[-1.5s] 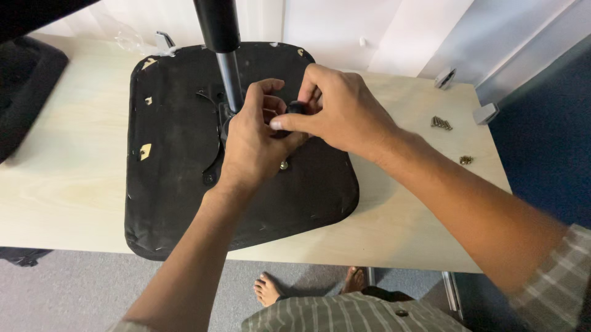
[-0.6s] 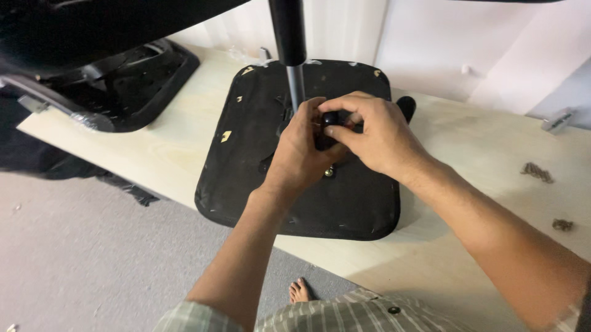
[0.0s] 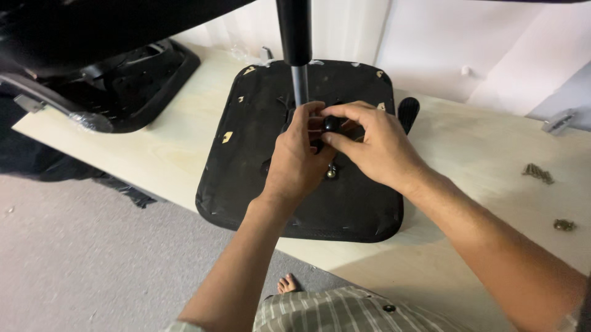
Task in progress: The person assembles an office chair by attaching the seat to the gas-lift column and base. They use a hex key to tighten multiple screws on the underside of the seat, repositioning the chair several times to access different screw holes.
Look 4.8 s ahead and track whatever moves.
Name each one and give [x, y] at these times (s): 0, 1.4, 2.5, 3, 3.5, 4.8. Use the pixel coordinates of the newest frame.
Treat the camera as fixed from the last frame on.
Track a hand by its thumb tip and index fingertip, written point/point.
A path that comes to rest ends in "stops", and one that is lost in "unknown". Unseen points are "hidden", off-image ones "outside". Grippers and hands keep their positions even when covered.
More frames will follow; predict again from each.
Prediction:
black-handled screwdriver: [331, 129] [349, 133] [335, 128] [336, 132] [343, 126] [339, 122]
left hand: [333, 144]/[322, 104] [350, 149]/[342, 112] [353, 152]/[336, 96] [354, 154]/[336, 92] [350, 146]/[332, 99] [345, 147]/[331, 90]
right hand: [327, 139]/[323, 116] [347, 142]/[355, 125] [338, 133]/[346, 116] [334, 135]/[339, 118] [335, 134]/[341, 115] [339, 127]/[337, 100]

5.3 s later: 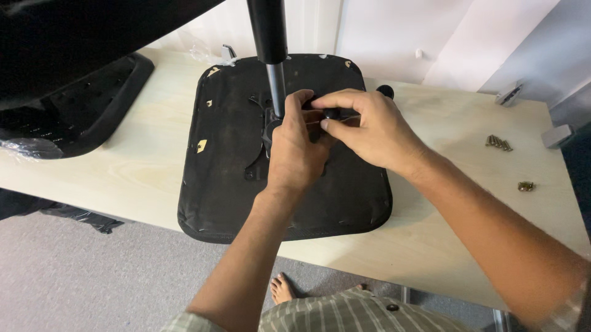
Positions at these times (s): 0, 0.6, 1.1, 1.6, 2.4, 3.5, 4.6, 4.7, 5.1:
black-handled screwdriver: [329, 119] [330, 119] [330, 122] [329, 125] [331, 117] [334, 124] [338, 126] [337, 122] [361, 121]
left hand: [332, 130]/[309, 93] [336, 133]/[317, 94] [338, 137]/[328, 93] [338, 145]/[316, 103] [329, 135]/[332, 96] [333, 144]/[329, 129] [331, 147]/[331, 140] [331, 140]/[331, 137] [353, 149]/[353, 143]
right hand: [324, 125]/[314, 104] [336, 124]/[326, 99] [337, 125]/[332, 111] [323, 135]/[339, 123] [323, 119]/[341, 106] [320, 128]/[323, 108] [321, 129]/[326, 111] [320, 124]/[325, 105] [341, 123]/[353, 96]

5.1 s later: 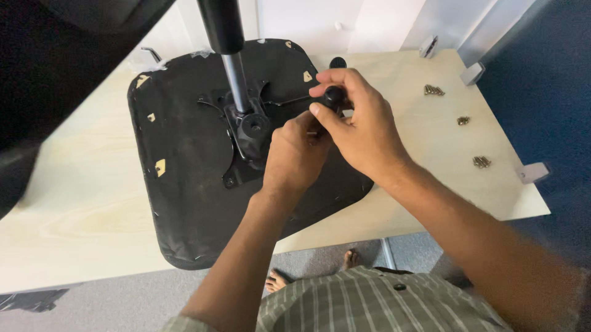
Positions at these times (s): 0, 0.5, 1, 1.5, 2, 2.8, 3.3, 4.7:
black-handled screwdriver: [331, 100] [347, 133] [343, 148] [373, 125] [478, 125] [449, 139] [352, 164] [300, 205]
brass screw: hidden hidden hidden hidden hidden [418, 104] [304, 133] hidden
left hand: [330, 130]/[325, 124] [339, 161]/[333, 134] [335, 162]/[339, 156] [367, 149]/[355, 129] [437, 117]/[424, 117] [419, 102]/[411, 106] [305, 133]/[304, 134] [195, 96]/[177, 76]
right hand: [315, 107]/[321, 76] [329, 138]/[343, 119] [331, 151]/[340, 135] [364, 134]/[373, 114] [497, 104]/[505, 103] [434, 97]/[431, 105] [313, 135]/[309, 137] [269, 197]/[270, 191]

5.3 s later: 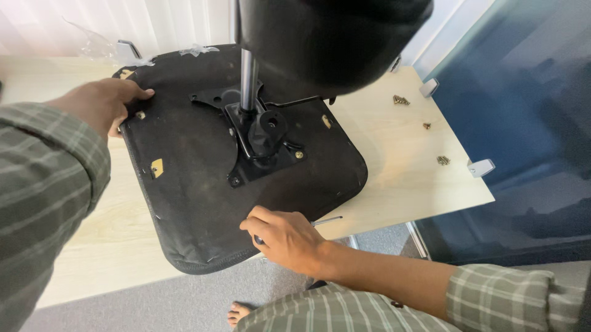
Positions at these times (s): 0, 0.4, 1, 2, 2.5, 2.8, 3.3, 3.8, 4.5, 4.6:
black office chair seat with gas-lift column and base: [242, 155] [234, 150] [236, 151] [252, 167] [256, 152] [252, 163] [253, 168] [257, 159] [253, 155] [245, 153]
black-handled screwdriver: [291, 232] [314, 214] [310, 183] [284, 276] [363, 236] [375, 247] [360, 325] [379, 304] hidden hidden
left hand: [148, 91]/[130, 103] [129, 90]/[110, 104] [137, 179]/[89, 203] [155, 130]/[136, 140] [191, 173]/[190, 185] [222, 211]/[214, 226] [160, 155]/[131, 140] [165, 152]/[137, 151] [172, 190]/[125, 208] [162, 189]/[111, 219]
right hand: [252, 239]/[246, 228] [273, 220]/[268, 214] [304, 184]/[302, 179] [249, 283]/[244, 281] [320, 224]/[322, 227] [347, 211]/[352, 217] [336, 260]/[338, 266] [350, 247]/[349, 240] [354, 181]/[356, 172] [349, 181]/[351, 175]

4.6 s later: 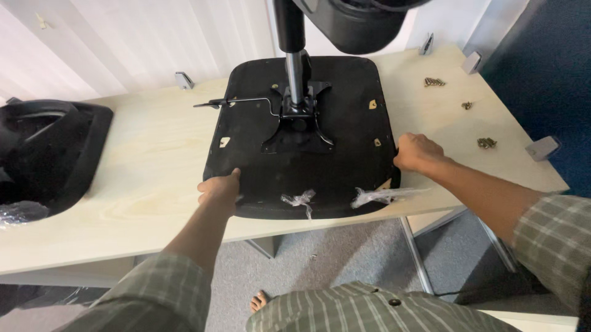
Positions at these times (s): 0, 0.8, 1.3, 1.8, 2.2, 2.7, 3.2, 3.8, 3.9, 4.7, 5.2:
black-handled screwdriver: hidden [378, 200] [374, 176] [356, 143] [353, 196] [362, 195] [367, 167] [365, 176] [364, 177] [308, 110] [309, 107]
left hand: [238, 170]/[205, 192] [229, 140]/[212, 151] [297, 114]/[242, 68] outside/[182, 16] outside/[145, 10] [289, 159]/[287, 162] [307, 165]/[299, 148] [308, 154]/[303, 157] [308, 154]/[303, 158] [304, 154]/[296, 161] [305, 154]/[295, 162]
right hand: [400, 161]/[403, 155] [377, 210]/[381, 205] [333, 133]/[343, 98] [301, 111]/[302, 101] [305, 187]/[313, 161] [311, 166]/[310, 163] [314, 151]/[310, 149] [309, 157]/[309, 153] [309, 156]/[310, 152] [303, 85]/[303, 81] [300, 84]/[302, 78]

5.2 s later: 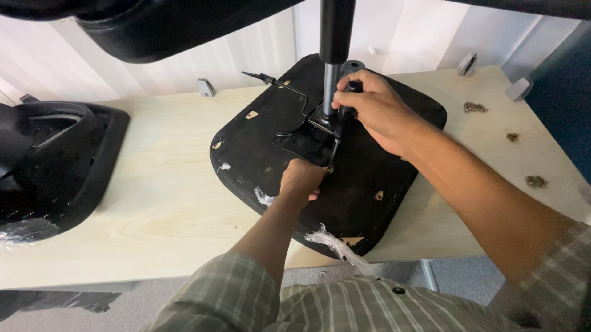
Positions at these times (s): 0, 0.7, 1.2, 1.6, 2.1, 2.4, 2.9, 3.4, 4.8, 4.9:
left hand: [329, 168]/[317, 176] [333, 171]/[326, 161] [337, 176]/[329, 166] [337, 174]/[331, 166] [337, 174]/[331, 164] [337, 174]/[330, 165] [337, 174]/[330, 165] [347, 149]/[335, 146] [346, 138]/[339, 99] [355, 143]/[337, 101]
right hand: [336, 97]/[337, 90] [334, 96]/[334, 90] [334, 98]/[334, 92] [334, 99]/[334, 93] [334, 100]/[335, 94] [335, 101]/[336, 95] [332, 102]/[333, 96] [323, 121]/[340, 98] [343, 115]/[330, 92] [334, 121]/[337, 97]

